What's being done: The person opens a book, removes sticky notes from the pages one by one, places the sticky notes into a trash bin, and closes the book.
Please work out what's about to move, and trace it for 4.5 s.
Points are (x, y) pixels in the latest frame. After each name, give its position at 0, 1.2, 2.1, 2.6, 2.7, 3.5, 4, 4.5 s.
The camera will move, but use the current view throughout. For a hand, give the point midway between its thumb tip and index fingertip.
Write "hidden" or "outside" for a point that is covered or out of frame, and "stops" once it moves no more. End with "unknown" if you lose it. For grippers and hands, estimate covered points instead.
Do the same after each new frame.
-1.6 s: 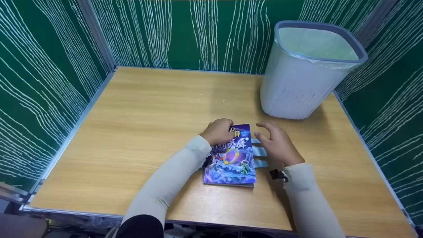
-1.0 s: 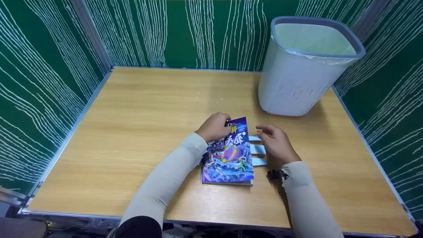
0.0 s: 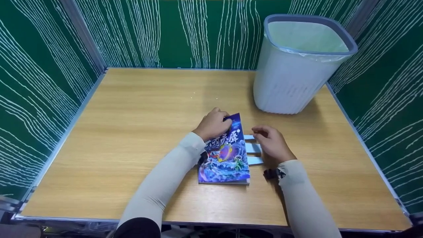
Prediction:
paperback book with purple illustrated cover: (224, 154) (220, 154) (213, 153) (209, 153) stops
left hand: (240, 118) (230, 112) (195, 117) (189, 123) stops
right hand: (262, 130) (261, 133) (261, 134) (261, 133) (260, 132) (239, 151) (236, 158) (237, 156)

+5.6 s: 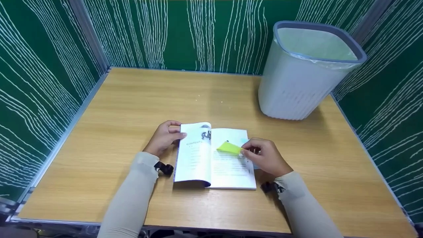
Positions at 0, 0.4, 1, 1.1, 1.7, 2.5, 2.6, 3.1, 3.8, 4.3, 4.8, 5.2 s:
yellow square sticky note: (229, 149) (231, 147) (233, 143) (233, 143) (237, 141) (246, 132) (247, 130) (251, 117) (265, 93) (277, 68) (296, 46) (305, 36)
right hand: (249, 149) (250, 147) (252, 145) (253, 144) (256, 143) (266, 135) (267, 133) (273, 121) (287, 96) (299, 69) (317, 49) (327, 38)

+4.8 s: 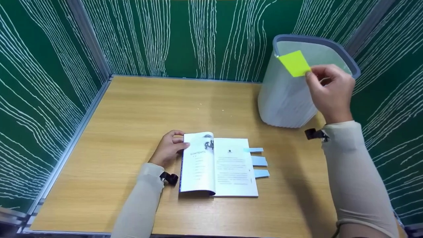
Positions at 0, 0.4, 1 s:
yellow square sticky note: (295, 63) (304, 53) (309, 51)
right hand: (315, 68) (324, 57) (329, 55)

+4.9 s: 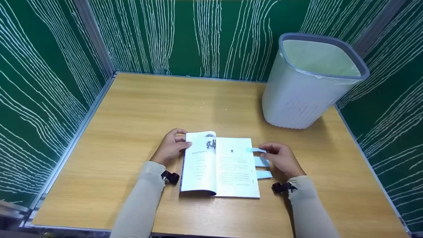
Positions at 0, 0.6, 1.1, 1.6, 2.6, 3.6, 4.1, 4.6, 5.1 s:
narrow light blue sticky strip: (256, 150) (256, 150) (255, 149) (256, 148) (257, 147) (257, 146) (257, 144) (257, 141) (260, 136)
right hand: (268, 149) (269, 148) (270, 146) (271, 146) (272, 147) (273, 147) (273, 145) (274, 141) (278, 137)

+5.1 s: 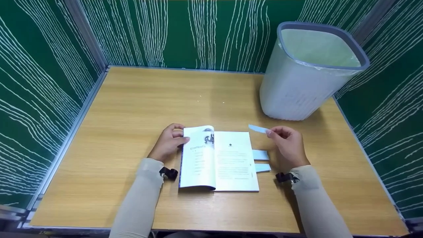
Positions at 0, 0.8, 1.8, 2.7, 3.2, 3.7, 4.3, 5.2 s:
narrow light blue sticky strip: (258, 129) (267, 120) (276, 111) (287, 99) (290, 94) (296, 86) (303, 78) (310, 68)
right hand: (277, 130) (285, 123) (296, 114) (308, 103) (311, 97) (316, 91) (325, 83) (334, 73)

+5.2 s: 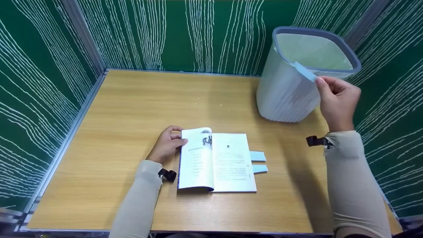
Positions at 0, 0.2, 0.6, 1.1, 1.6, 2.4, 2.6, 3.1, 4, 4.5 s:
narrow light blue sticky strip: (305, 71) (306, 68) (309, 64) (311, 60) (313, 56) hidden hidden hidden hidden hidden
right hand: (327, 77) (329, 74) (332, 70) (334, 64) (334, 60) (333, 60) (331, 61) (319, 69) (302, 91) (291, 104)

